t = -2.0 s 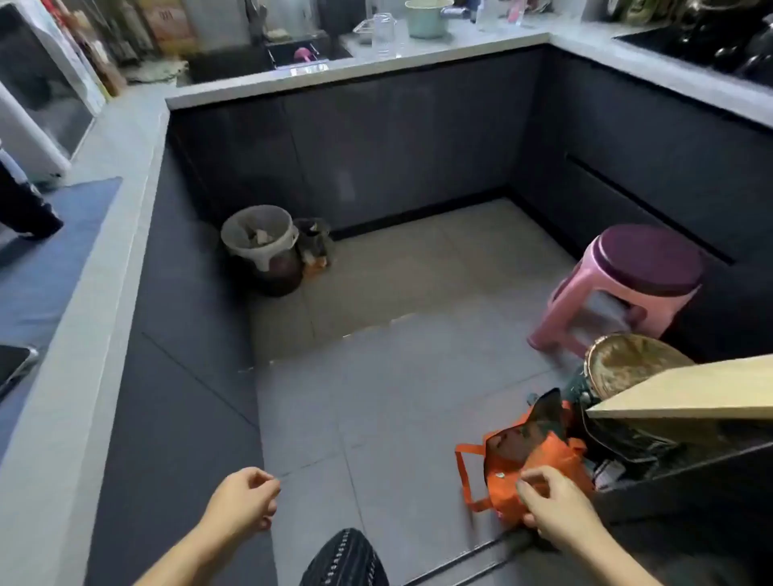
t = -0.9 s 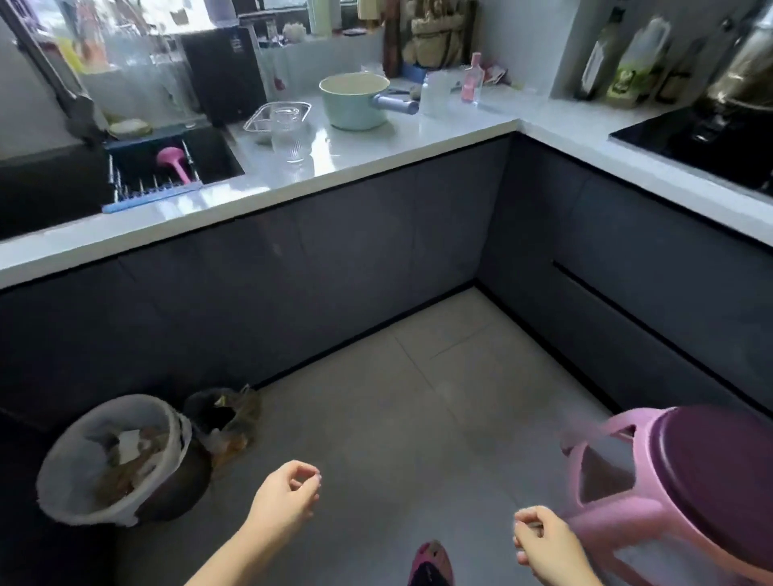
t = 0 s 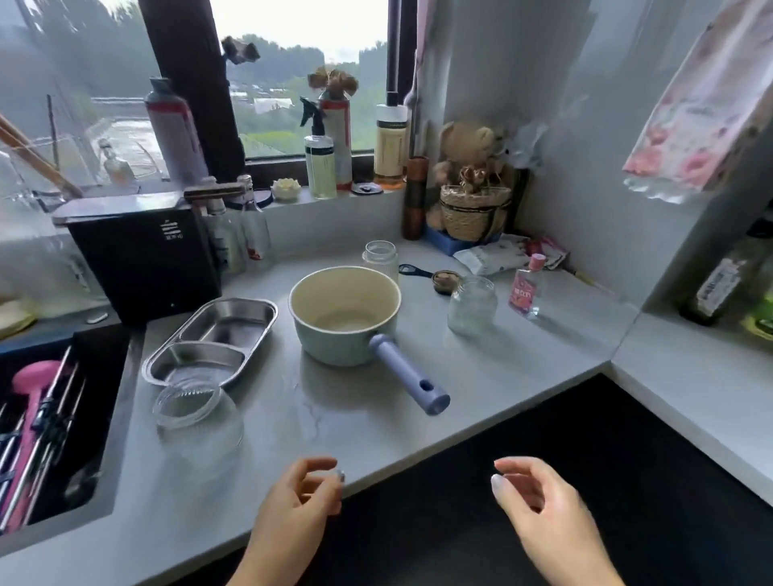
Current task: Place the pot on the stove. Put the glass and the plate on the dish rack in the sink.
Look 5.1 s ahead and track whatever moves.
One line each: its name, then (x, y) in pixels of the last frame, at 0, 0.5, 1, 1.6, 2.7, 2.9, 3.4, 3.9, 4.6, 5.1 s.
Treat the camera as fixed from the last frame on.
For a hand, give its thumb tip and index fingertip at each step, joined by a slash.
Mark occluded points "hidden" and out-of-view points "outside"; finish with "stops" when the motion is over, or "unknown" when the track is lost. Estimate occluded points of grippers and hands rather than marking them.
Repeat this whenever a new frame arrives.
mint saucepan with purple handle: (345, 314) (348, 313) (397, 308) outside hidden hidden hidden hidden hidden hidden
left hand: (339, 476)/(343, 470) (381, 346)/(384, 354) (455, 369)/(431, 371) outside outside outside outside outside outside outside
right hand: (484, 482)/(486, 473) (394, 369)/(395, 371) (440, 354)/(450, 392) outside unknown

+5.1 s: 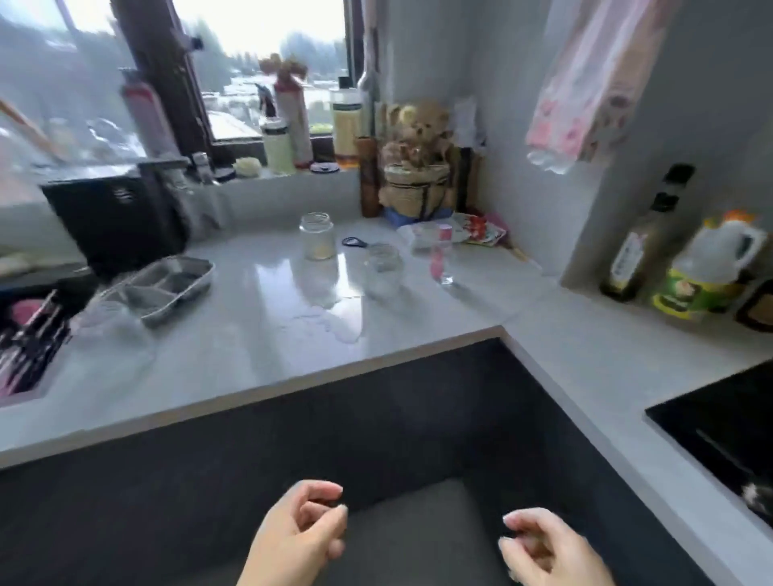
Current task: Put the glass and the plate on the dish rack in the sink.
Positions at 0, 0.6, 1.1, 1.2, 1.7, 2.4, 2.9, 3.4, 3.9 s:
ribbed clear glass jar: (111, 344) (111, 344) (111, 344) (120, 345) (42, 312) outside outside outside outside
left hand: (346, 513)/(347, 504) (195, 416)/(171, 398) (152, 363)/(70, 363) (151, 361)/(63, 361) (85, 331)/(25, 310) outside outside (120, 283)/(108, 259) (316, 263)/(291, 242)
right hand: (494, 555)/(499, 542) (323, 395)/(323, 378) (217, 334)/(216, 309) (194, 332)/(194, 308) (54, 323)/(61, 302) (56, 321)/(54, 291) (63, 311)/(55, 285) (185, 291)/(181, 272) (332, 282)/(341, 265)

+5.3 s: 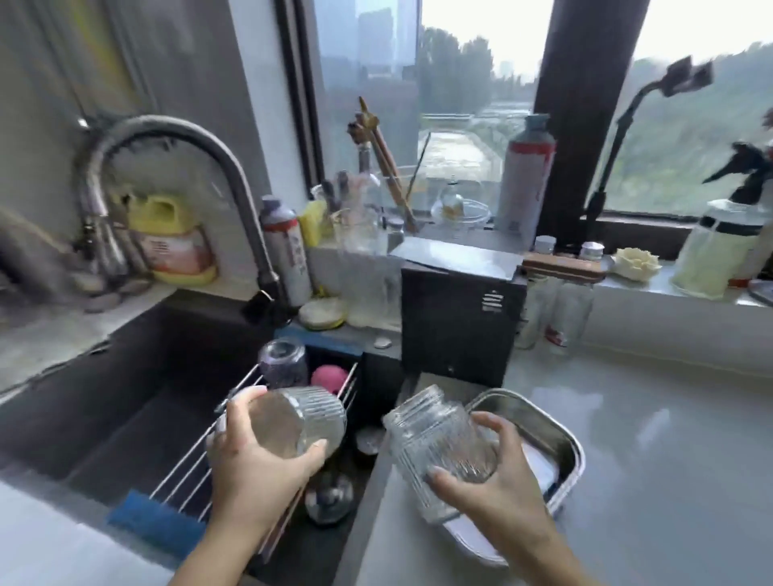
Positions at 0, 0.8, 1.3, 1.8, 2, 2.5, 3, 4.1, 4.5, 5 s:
yellowish ribbed glass jar: (298, 422) (217, 440) (215, 439) (211, 442) (211, 440) (214, 448) stops
ribbed clear glass jar: (438, 449) (264, 393) (259, 395) (255, 397) (253, 396) (259, 398) (259, 398) hidden hidden hidden
divided steel plate: (525, 465) (525, 465) (525, 465) (525, 465) (525, 465) (525, 465) (495, 478) (261, 376) stops
left hand: (319, 446)/(270, 388) (244, 443)/(214, 404) (242, 444)/(209, 407) (239, 456)/(213, 416) (241, 451)/(213, 416) (285, 435)/(251, 392) (436, 466)/(426, 451) (206, 392)/(210, 390) (203, 385)/(184, 369) (434, 495)/(436, 481)
right hand: (423, 484)/(457, 419) (247, 402)/(275, 356) (236, 413)/(246, 369) (250, 427)/(256, 389) (247, 421)/(249, 378) (298, 425)/(299, 382) (524, 499)/(565, 479) (280, 393)/(295, 371) (290, 402)/(317, 376) (491, 522)/(499, 502)

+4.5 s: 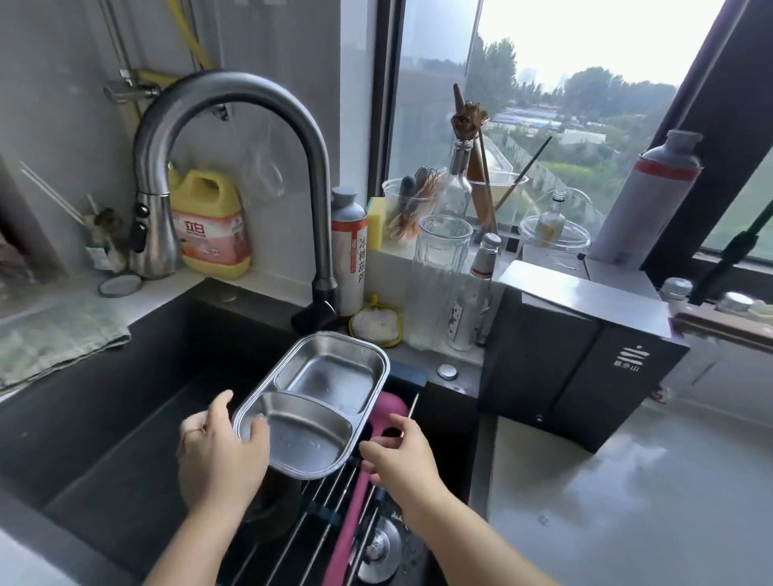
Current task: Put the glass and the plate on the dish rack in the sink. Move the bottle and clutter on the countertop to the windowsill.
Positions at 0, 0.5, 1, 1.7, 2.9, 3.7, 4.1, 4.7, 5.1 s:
small bottle with pink cap and label: hidden hidden hidden outside (722, 397) (716, 389) stops
left hand: (254, 419)/(229, 394) outside outside outside outside/(661, 579) outside/(651, 549) outside/(687, 558) outside outside
right hand: (360, 449)/(383, 413) outside outside outside (723, 414)/(721, 388) outside outside outside outside

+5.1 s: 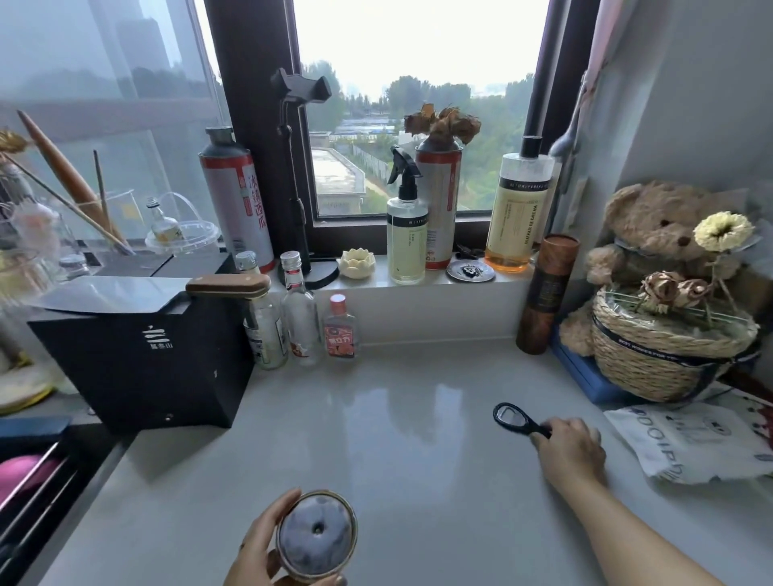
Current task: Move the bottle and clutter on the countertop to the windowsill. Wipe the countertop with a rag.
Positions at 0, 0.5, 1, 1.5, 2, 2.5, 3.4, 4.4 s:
small round gold-rimmed dish: (316, 535) (127, 456) (50, 232) (138, 254) stops
black bottle opener: (519, 420) (363, 400) (173, 239) (193, 260) (165, 260) (165, 260) hidden hidden
left hand: (337, 583)/(311, 500) (164, 513)/(149, 422) (87, 253)/(62, 219) (159, 263)/(136, 244) (71, 268)/(69, 247) (84, 520)/(68, 506) unknown
right hand: (533, 432)/(543, 425) (385, 426)/(389, 418) (188, 237)/(208, 233) (214, 254)/(223, 248) (119, 273)/(112, 261) (196, 539)/(180, 527) unknown

